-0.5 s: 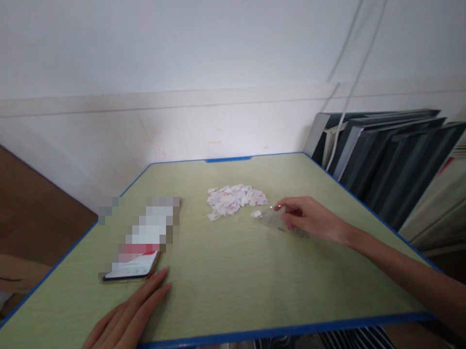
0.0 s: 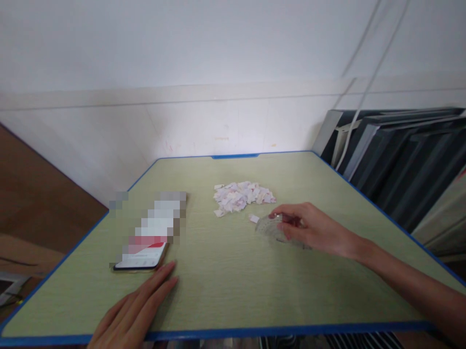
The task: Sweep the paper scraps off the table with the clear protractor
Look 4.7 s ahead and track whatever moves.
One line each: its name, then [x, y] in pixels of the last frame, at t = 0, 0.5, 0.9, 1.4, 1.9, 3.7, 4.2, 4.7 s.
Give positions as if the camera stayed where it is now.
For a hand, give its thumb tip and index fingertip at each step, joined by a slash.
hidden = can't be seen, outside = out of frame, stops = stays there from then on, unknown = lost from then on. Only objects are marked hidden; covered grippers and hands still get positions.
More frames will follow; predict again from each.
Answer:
clear plastic protractor: [275, 230] [279, 220] [292, 227] [313, 263] [326, 294] [275, 213] [254, 232] [245, 220]
small white paper scrap: [254, 219] [257, 223] [272, 233] [287, 276] [310, 335] hidden hidden hidden
right hand: [280, 222]/[270, 223] [287, 213]/[275, 209] [300, 221]/[286, 219] [318, 251]/[297, 253] [330, 277]/[306, 283] [281, 205]/[271, 206] [265, 225]/[252, 227] [252, 217]/[239, 217]

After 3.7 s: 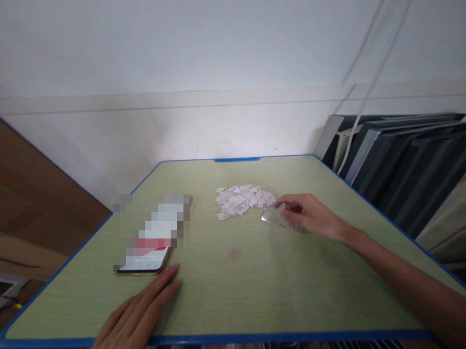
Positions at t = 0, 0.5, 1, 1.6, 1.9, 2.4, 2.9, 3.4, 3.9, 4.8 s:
clear plastic protractor: [277, 217] [256, 236] [248, 224] [249, 238] [282, 237] [218, 292] [208, 321] [269, 206] [220, 317] [228, 322]
pink paper scrap: [234, 254] [234, 254] [234, 254] [234, 254] [234, 254] [214, 316] hidden hidden hidden hidden
right hand: [283, 209]/[273, 209] [268, 229]/[255, 230] [254, 221]/[242, 221] [260, 233]/[249, 237] [284, 233]/[285, 235] [228, 288]/[222, 289] [219, 325]/[203, 314] [265, 198]/[258, 197] [226, 312]/[214, 300] [234, 324]/[214, 311]

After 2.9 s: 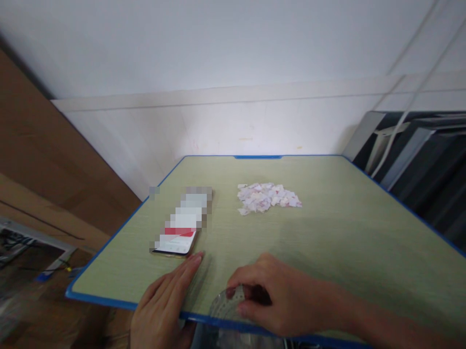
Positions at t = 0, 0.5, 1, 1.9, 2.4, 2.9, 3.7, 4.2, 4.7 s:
clear plastic protractor: [232, 306] [294, 205] [242, 305] [250, 311] [252, 309] [255, 308] [294, 211] [315, 181] [307, 201]
right hand: [243, 312]/[226, 300] [290, 196]/[282, 195] [248, 301]/[235, 288] [257, 314]/[236, 299] [259, 308]/[240, 296] [261, 311]/[241, 301] [294, 207]/[286, 206] [317, 185]/[311, 180] [306, 203]/[302, 206]

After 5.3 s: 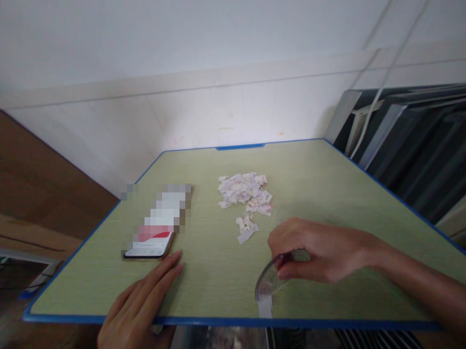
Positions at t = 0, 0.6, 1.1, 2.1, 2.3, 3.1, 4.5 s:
clear plastic protractor: [275, 275] [278, 245] [286, 270] [303, 287] [305, 288] [297, 246] [268, 241]
large white paper scrap: [265, 306] [263, 298] [260, 290] [297, 326] [299, 326] hidden hidden
pale translucent paper scrap: [279, 258] [279, 258] [279, 258] [279, 258] [279, 258] [287, 270] hidden
right hand: [274, 270]/[290, 278] [281, 244]/[293, 254] [288, 266]/[303, 275] [304, 284]/[320, 286] [307, 284]/[327, 286] [299, 243]/[315, 253] [272, 242]/[288, 253]

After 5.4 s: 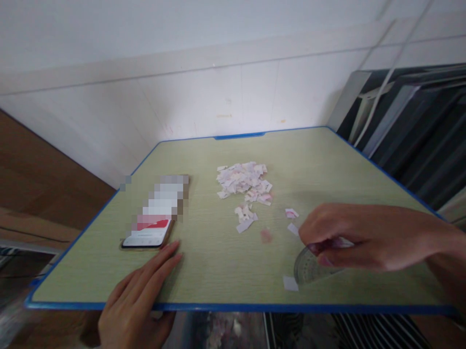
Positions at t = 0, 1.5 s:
clear plastic protractor: [315, 264] [288, 255]
pink paper scrap: [266, 236] [265, 279]
right hand: [314, 258]/[345, 260] [292, 252]/[316, 261]

